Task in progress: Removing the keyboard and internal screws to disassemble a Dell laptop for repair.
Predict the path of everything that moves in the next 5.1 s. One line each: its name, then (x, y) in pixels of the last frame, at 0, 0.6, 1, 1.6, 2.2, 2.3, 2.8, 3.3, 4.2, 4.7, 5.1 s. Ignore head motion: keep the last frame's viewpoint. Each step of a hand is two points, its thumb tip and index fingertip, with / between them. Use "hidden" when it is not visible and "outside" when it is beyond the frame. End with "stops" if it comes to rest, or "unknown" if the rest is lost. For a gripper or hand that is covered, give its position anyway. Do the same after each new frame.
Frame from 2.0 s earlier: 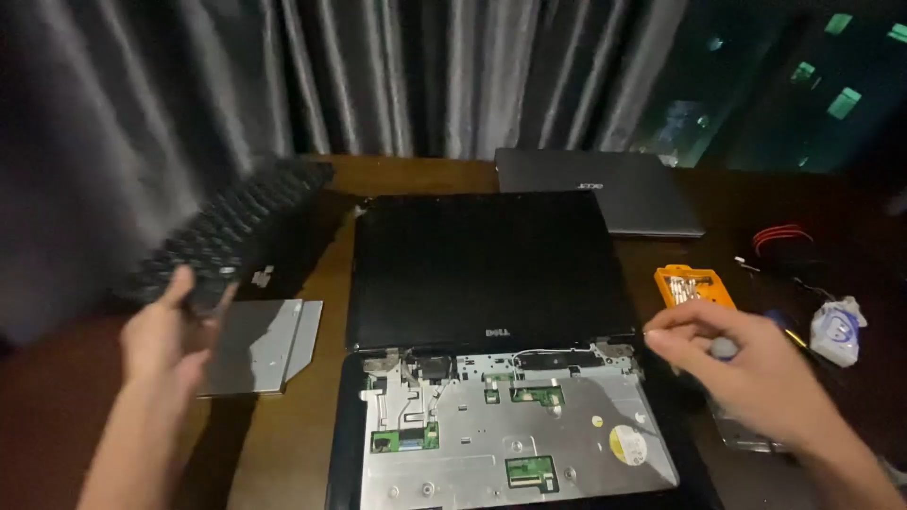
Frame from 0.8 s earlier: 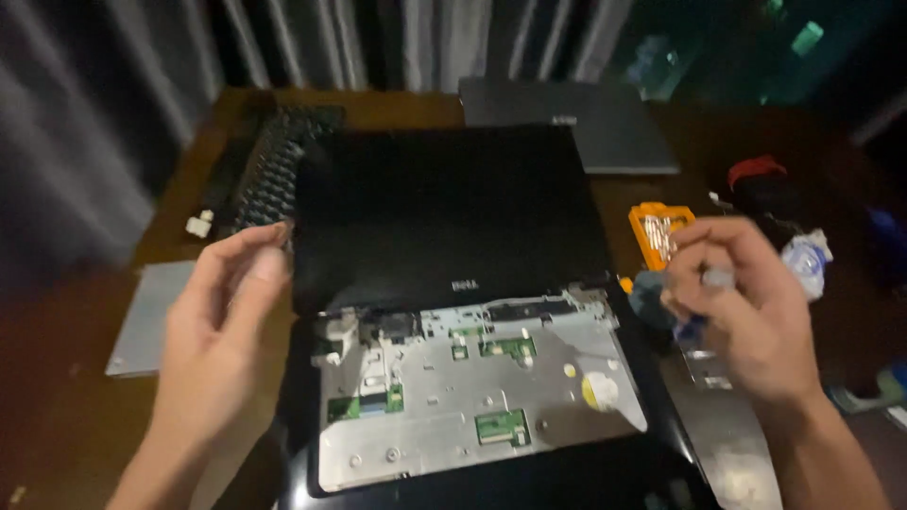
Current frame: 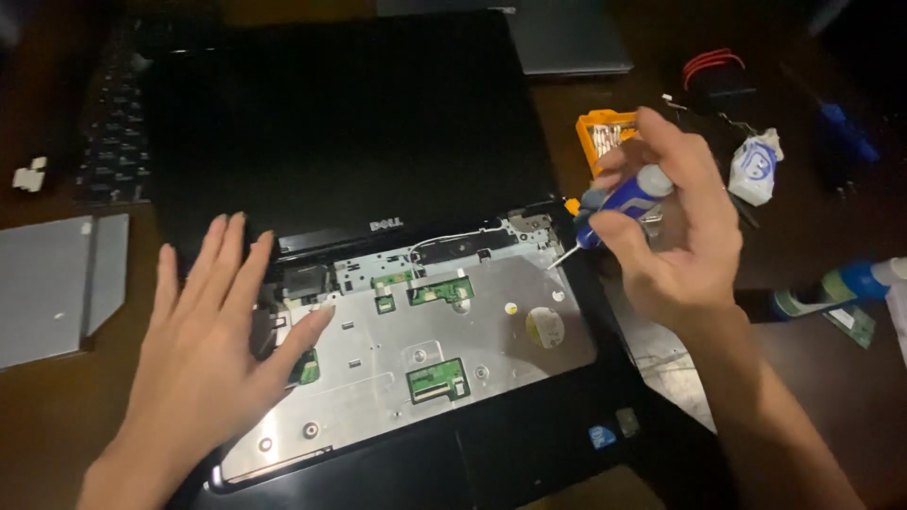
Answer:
blue and grey screwdriver: (615, 213) (656, 185) (650, 186) (646, 185) (593, 167) (593, 169) (591, 169) (596, 174) (606, 173) stops
right hand: (600, 215)/(641, 121) (662, 174)/(721, 138) (658, 171)/(712, 136) (656, 168)/(707, 134) (591, 144)/(633, 99) (569, 150)/(632, 107) (601, 120)/(631, 99) (587, 130)/(643, 107) (603, 114)/(665, 112) (653, 125)/(653, 106) (642, 119)/(693, 75)

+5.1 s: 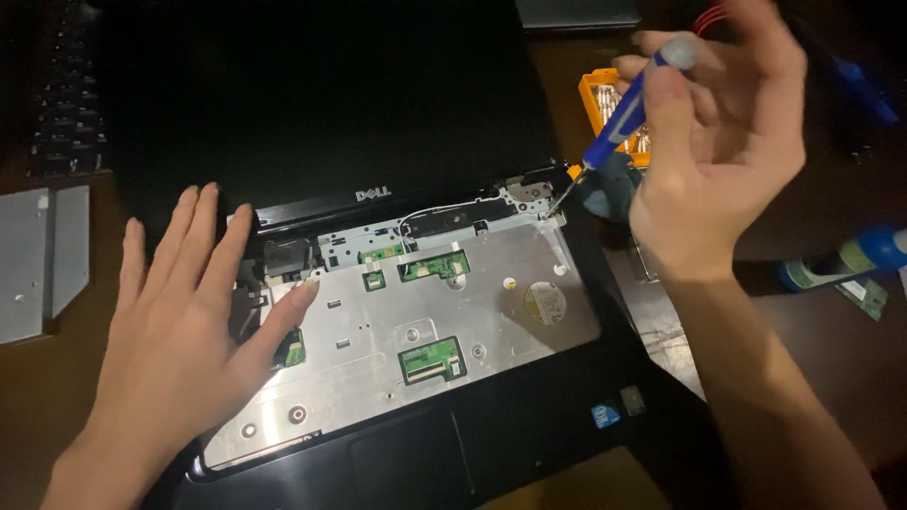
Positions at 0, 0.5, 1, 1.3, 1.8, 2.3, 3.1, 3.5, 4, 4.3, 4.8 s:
blue and grey screwdriver: (618, 127) (623, 132) (632, 129) (633, 133) (650, 152) (656, 161) (648, 144) (650, 167) (647, 176) (658, 154) (661, 154)
left hand: (307, 300)/(244, 206) (308, 300)/(243, 206) (306, 300)/(245, 204) (309, 297)/(248, 204) (310, 294)/(251, 205) (307, 291)/(250, 204) (322, 266)/(246, 192) stops
right hand: (663, 65)/(729, 5) (666, 66)/(698, 33) (666, 64)/(712, 35) (702, 77)/(706, 47) (712, 115)/(735, 90) (698, 130)/(730, 101) (697, 81)/(727, 49) (685, 114)/(745, 104) (687, 126)/(730, 117) (723, 118)/(740, 75) (709, 120)/(770, 53)

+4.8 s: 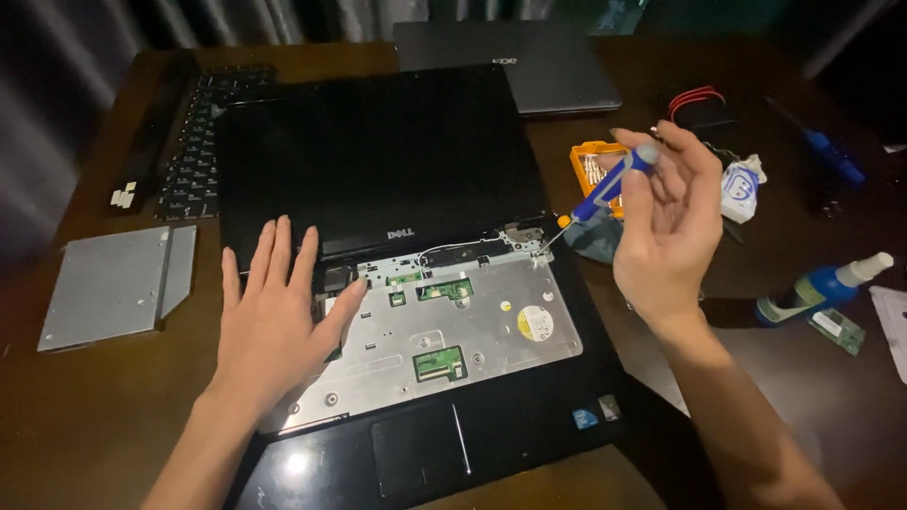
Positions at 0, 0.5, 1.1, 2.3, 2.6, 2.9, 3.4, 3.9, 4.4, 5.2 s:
blue and grey screwdriver: (598, 198) (590, 203) (565, 177) (564, 177) (554, 181) (557, 184) stops
right hand: (628, 175)/(657, 133) (619, 169)/(628, 150) (578, 130)/(595, 81) (587, 123)/(578, 114) (561, 137)/(564, 120) (561, 145)/(572, 125) (571, 144)/(582, 128) (572, 139)/(554, 120) (576, 133)/(555, 124) (590, 122)/(556, 116)

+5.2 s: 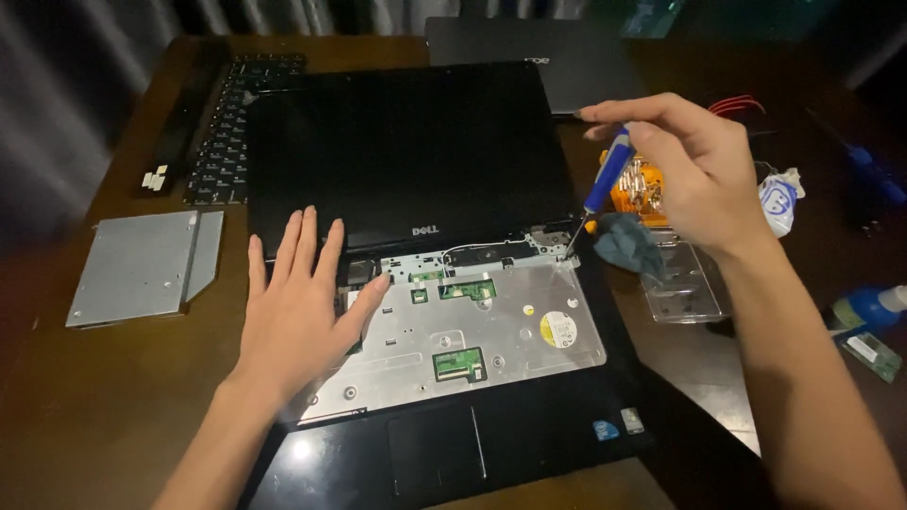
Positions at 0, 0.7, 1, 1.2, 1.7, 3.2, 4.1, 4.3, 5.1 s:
right hand: (634, 127)/(598, 119) (612, 136)/(601, 108) (643, 128)/(605, 100) (624, 142)/(583, 144) (589, 152)/(616, 124) (608, 138)/(597, 110) (618, 132)/(600, 110) (600, 135)/(600, 106) (612, 131)/(608, 145)

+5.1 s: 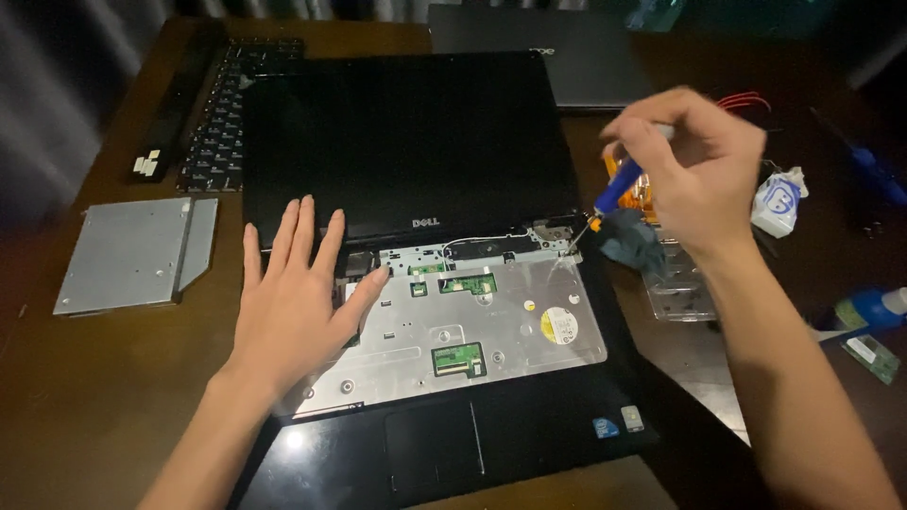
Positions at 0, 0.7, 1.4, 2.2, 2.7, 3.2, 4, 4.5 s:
blue and grey screwdriver: (615, 188) (626, 177) (647, 195) (713, 243) (803, 367) (888, 484) (534, 273) (565, 275)
left hand: (383, 275)/(340, 212) (380, 274)/(338, 211) (381, 275)/(341, 210) (476, 350)/(480, 341) (713, 293)/(704, 281) (680, 243)/(662, 237) (255, 249)/(223, 213) (266, 250)/(244, 227)
right hand: (622, 123)/(617, 137) (665, 127)/(661, 112) (728, 71)/(739, 145) (853, 213)/(845, 241) unknown

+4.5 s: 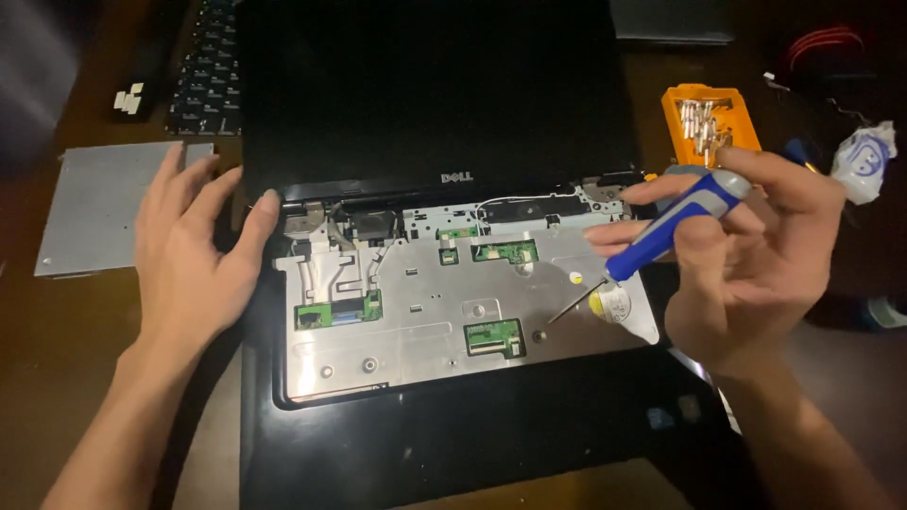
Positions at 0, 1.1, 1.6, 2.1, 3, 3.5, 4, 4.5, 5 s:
blue and grey screwdriver: (645, 246) (635, 257) (629, 269) (602, 271) (610, 292) (595, 312) (606, 288) (614, 304) (620, 279)
left hand: (269, 203)/(242, 174) (269, 206)/(243, 175) (268, 204)/(244, 175) (268, 205)/(243, 175) (269, 206)/(248, 195) stops
right hand: (696, 207)/(724, 159) (682, 232)/(710, 173) (670, 246)/(694, 188) (549, 270)/(653, 235) (625, 265)/(669, 250) (602, 297)/(617, 269) (625, 255)/(665, 214) (642, 293)/(668, 278) (653, 251)/(698, 230)

